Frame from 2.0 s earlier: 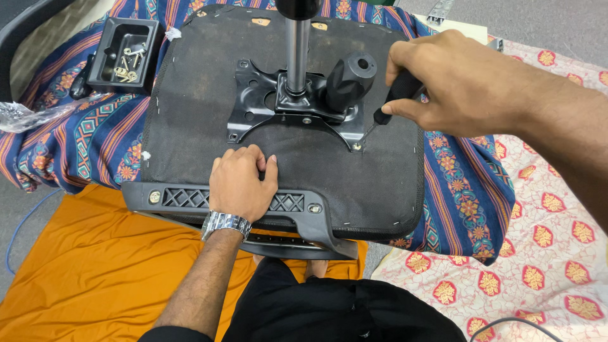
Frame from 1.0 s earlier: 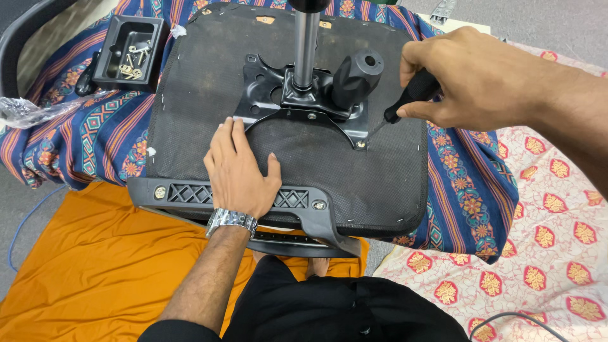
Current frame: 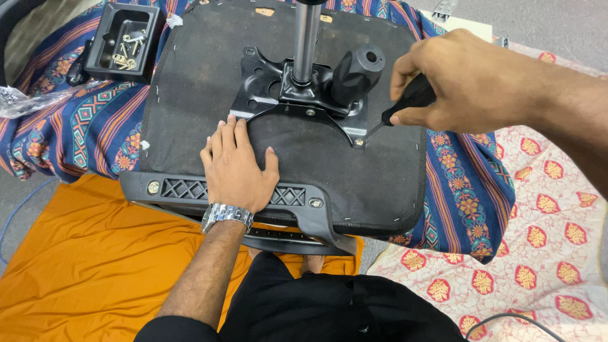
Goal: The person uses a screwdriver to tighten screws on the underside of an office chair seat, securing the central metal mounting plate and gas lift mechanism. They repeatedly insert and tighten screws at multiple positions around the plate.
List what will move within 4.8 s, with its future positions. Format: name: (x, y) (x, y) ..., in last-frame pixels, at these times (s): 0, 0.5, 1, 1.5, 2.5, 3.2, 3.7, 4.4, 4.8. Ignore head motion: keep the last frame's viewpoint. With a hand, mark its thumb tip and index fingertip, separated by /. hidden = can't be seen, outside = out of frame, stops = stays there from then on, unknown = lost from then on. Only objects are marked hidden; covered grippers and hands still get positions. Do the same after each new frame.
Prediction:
large black-handled screwdriver: (402, 105) (386, 100) (405, 95) (400, 98) (397, 149) (367, 173) (289, 112) (269, 102) (264, 112)
left hand: (269, 153)/(236, 119) (268, 153)/(236, 119) (270, 153)/(237, 118) (270, 153)/(236, 118) (276, 158)/(244, 110) (269, 197)/(251, 157) (250, 185)/(215, 132) (253, 214)/(223, 124) (254, 215)/(224, 124)
right hand: (398, 121)/(404, 99) (377, 113)/(378, 80) (407, 103)/(415, 83) (401, 102)/(410, 84) (387, 160)/(410, 139) (361, 186)/(383, 168) (316, 121)/(308, 124) (255, 123)/(253, 105) (255, 127)/(259, 118)

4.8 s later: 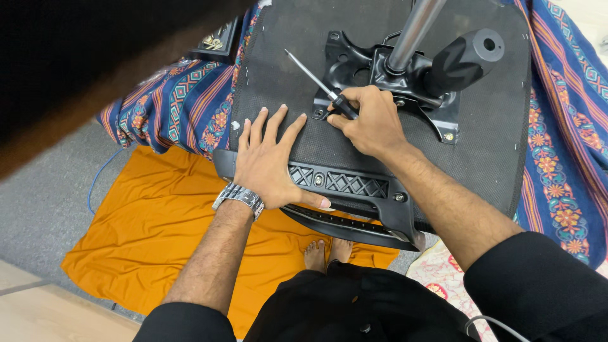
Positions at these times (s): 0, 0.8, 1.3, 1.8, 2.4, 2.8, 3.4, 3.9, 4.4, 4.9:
large black-handled screwdriver: (342, 104) (356, 121) (350, 114) (356, 118) (374, 121) (376, 121) (376, 118) (377, 114) (382, 104) (336, 112)
brass screw: hidden hidden hidden hidden hidden hidden hidden hidden (306, 102) (304, 126)
left hand: (328, 210)/(301, 114) (323, 210)/(298, 116) (321, 204)/(304, 117) (251, 126)/(243, 109) (228, 83)/(221, 53) (218, 61)/(219, 51) (224, 66)/(222, 63) (229, 56)/(221, 53) (313, 93)/(311, 106) (312, 120)/(309, 132)
right hand: (331, 119)/(335, 110) (341, 145)/(351, 115) (332, 135)/(347, 118) (340, 134)/(358, 120) (359, 134)/(381, 124) (360, 133)/(380, 122) (360, 128)/(378, 119) (359, 126)/(379, 116) (358, 105)/(362, 131) (313, 128)/(314, 133)

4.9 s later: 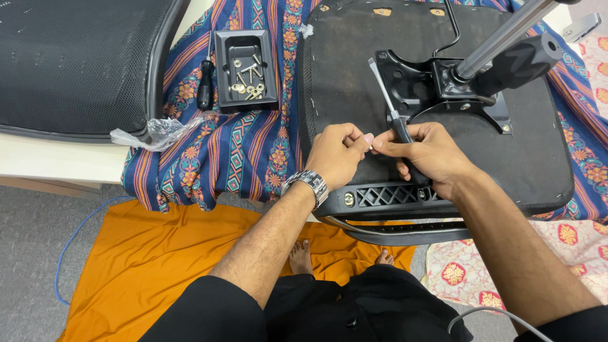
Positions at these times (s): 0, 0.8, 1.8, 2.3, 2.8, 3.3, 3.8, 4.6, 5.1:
large black-handled screwdriver: (400, 126) (429, 107) (430, 82) (451, 77) (456, 75) (451, 76) (448, 77) (449, 75) (444, 74)
brass screw: (371, 144) (397, 125) (393, 130) (393, 130) (393, 130) (389, 130) (388, 129) (391, 129) (389, 135)
left hand: (370, 137)/(364, 149) (366, 150)/(366, 145) (363, 148)/(363, 149) (362, 147)/(363, 150) (360, 147)/(361, 150) (358, 147)/(360, 149) (357, 148)/(358, 150) (359, 151)/(361, 153) (358, 128)/(353, 129)
right hand: (378, 145)/(375, 148) (403, 118)/(402, 121) (426, 91)/(437, 74) (447, 55)/(457, 54) (452, 49)/(473, 44) (440, 71)/(472, 48) (432, 86)/(449, 63) (429, 76)/(440, 74) (422, 91)/(428, 81)

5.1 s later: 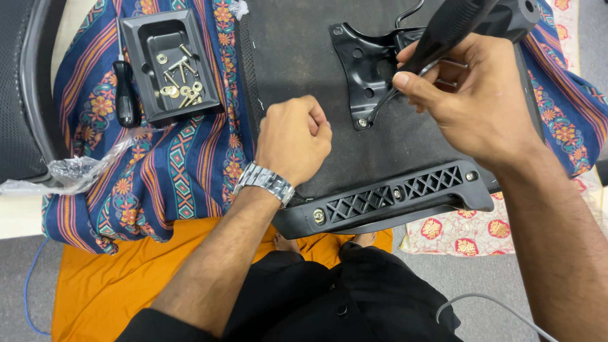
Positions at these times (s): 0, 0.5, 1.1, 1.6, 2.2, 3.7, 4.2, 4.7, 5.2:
large black-handled screwdriver: (421, 57) (434, 60) (424, 61) (416, 56) (419, 62) hidden (426, 32) (428, 51) (438, 62)
left hand: (326, 124)/(321, 126) (351, 121)/(333, 110) (356, 124)/(327, 112) (356, 125)/(327, 112) (357, 130)/(326, 114) unknown
right hand: (396, 80)/(402, 66) (411, 63)/(431, 54) (399, 71)/(415, 61) (388, 76)/(395, 60) (389, 81)/(399, 68) (407, 84)/(423, 55) (386, 68)/(400, 56) (402, 75)/(405, 61) (411, 82)/(412, 69)

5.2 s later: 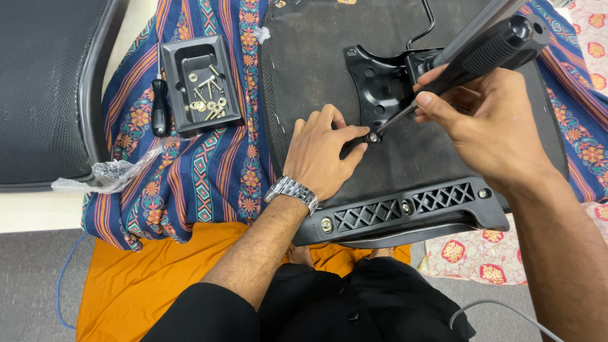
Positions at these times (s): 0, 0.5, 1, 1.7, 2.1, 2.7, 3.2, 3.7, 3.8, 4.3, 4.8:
large black-handled screwdriver: (445, 80) (442, 83) (440, 76) (434, 80) (439, 78) (436, 89) (437, 88) (430, 90) (429, 93) (440, 89) (448, 79)
left hand: (365, 150)/(366, 134) (367, 147)/(367, 134) (364, 148)/(371, 133) (366, 148)/(369, 130) (366, 146)/(372, 135) (364, 147)/(370, 138) (365, 147)/(371, 137) (374, 151)/(370, 131) (383, 150)/(374, 124) (468, 119)/(429, 89) (455, 94)/(445, 64)
right hand: (419, 98)/(420, 86) (416, 103)/(419, 89) (417, 97)/(418, 84) (407, 102)/(410, 89) (413, 94)/(415, 88) (412, 112)/(409, 94) (411, 113)/(409, 96) (388, 119)/(424, 112) (389, 119)/(427, 112) (399, 109)/(430, 96) (415, 118)/(407, 94)

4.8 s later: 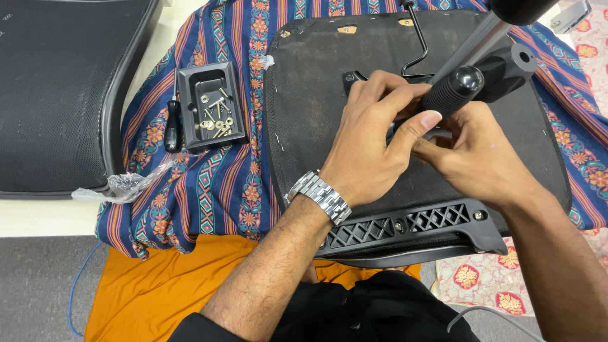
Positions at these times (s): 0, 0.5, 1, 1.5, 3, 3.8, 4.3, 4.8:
large black-handled screwdriver: (432, 105) (423, 97) (404, 90) (398, 85) (406, 97) (405, 99) (387, 108) (381, 115)
left hand: (437, 119)/(428, 90) (449, 97)/(426, 83) (436, 94)/(418, 74) (431, 92)/(416, 66) (436, 101)/(427, 77) (431, 100)/(428, 76) (379, 75)/(400, 91) (370, 76)/(403, 86)
right hand: (404, 141)/(396, 117) (402, 141)/(409, 134) (429, 116)/(433, 105) outside/(517, 115) outside/(594, 87) outside/(548, 81) (375, 163)/(376, 125) (365, 149)/(360, 139)

